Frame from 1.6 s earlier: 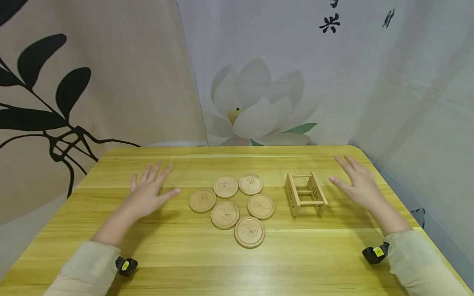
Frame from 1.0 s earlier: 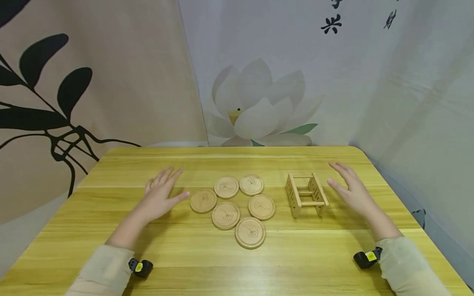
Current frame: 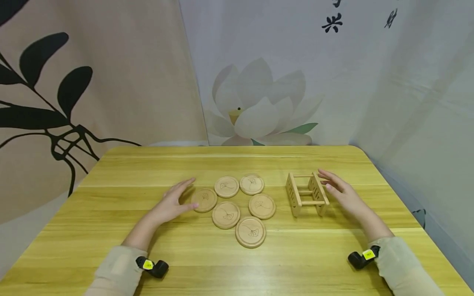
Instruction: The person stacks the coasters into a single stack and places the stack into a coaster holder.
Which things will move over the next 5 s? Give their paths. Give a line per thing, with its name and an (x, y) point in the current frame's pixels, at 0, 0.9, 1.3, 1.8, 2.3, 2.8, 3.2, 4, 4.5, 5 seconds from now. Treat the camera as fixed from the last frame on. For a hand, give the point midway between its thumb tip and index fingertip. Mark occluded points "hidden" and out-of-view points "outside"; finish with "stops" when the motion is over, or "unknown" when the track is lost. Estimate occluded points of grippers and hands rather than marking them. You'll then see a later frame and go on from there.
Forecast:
round wooden coaster: (204, 200) (204, 200) (204, 199) (204, 199) (203, 198) (204, 196) (207, 197) (221, 204) (233, 210) (241, 218)
left hand: (192, 191) (201, 198) (202, 199) (201, 199) (201, 198) (201, 196) (205, 197) (219, 204) (230, 211) (238, 218)

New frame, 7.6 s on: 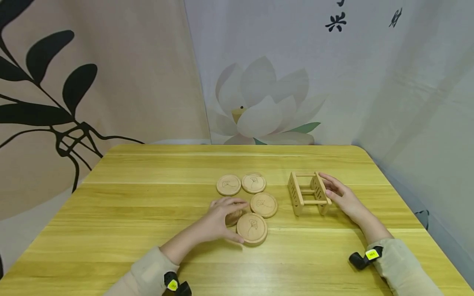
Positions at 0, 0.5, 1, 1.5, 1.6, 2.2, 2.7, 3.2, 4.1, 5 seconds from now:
round wooden coaster: (232, 216) (232, 216) (232, 216) (232, 216) (232, 216) (228, 213) (228, 213) (227, 212) (227, 206) (237, 211)
left hand: (242, 222) (233, 214) (225, 212) (221, 212) (221, 212) (223, 213) (223, 213) (223, 213) (222, 208) (232, 213)

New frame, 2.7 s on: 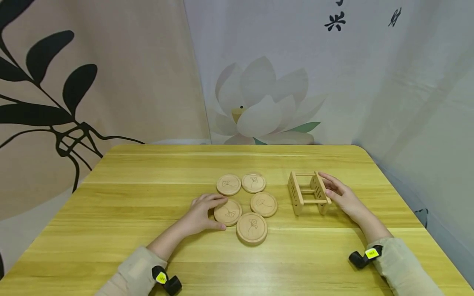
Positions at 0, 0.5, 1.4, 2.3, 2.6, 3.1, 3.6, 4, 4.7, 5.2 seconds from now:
round wooden coaster: (227, 212) (227, 211) (227, 206) (237, 211) (242, 215) (248, 221) (252, 224) stops
left hand: (223, 212) (223, 212) (222, 207) (232, 212) (237, 216) (243, 222) (246, 225) (247, 226) (247, 227) (241, 212)

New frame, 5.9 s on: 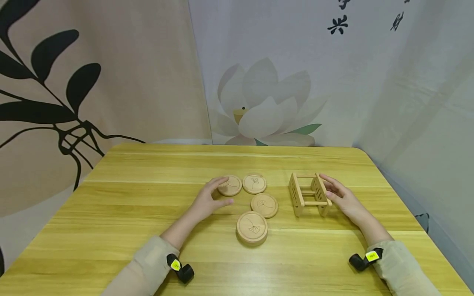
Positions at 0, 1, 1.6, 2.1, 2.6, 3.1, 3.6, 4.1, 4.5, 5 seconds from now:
round wooden coaster: (230, 185) (230, 185) (230, 185) (229, 185) (229, 185) (227, 186) (228, 187) (233, 192) (238, 197) (242, 203)
left hand: (227, 189) (225, 181) (227, 184) (227, 184) (226, 184) (225, 185) (225, 187) (231, 192) (235, 196) (240, 203)

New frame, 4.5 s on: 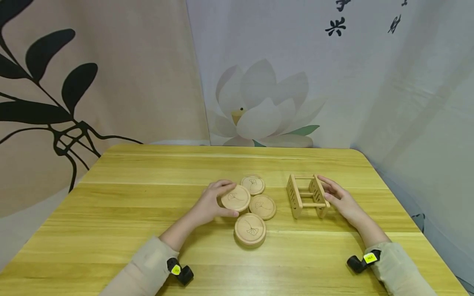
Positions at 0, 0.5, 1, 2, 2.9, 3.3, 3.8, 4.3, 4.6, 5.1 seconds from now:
round wooden coaster: (236, 198) (240, 205) (245, 213) (250, 225) stops
left hand: (233, 198) (238, 205) (242, 214) (248, 225) (248, 228) (248, 220) (243, 207) (237, 192) (235, 186) (239, 182)

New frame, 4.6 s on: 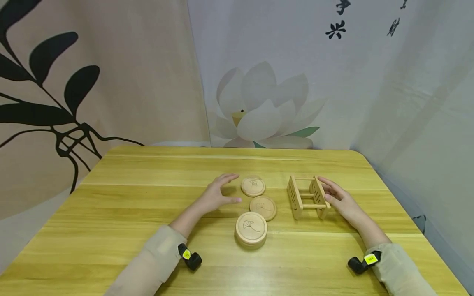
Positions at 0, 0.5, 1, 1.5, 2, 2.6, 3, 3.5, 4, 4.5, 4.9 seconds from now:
left hand: (236, 187) (239, 184) (245, 184) (246, 185) (248, 186) (248, 186) (247, 184) (246, 181) (244, 180) (244, 186) (247, 194)

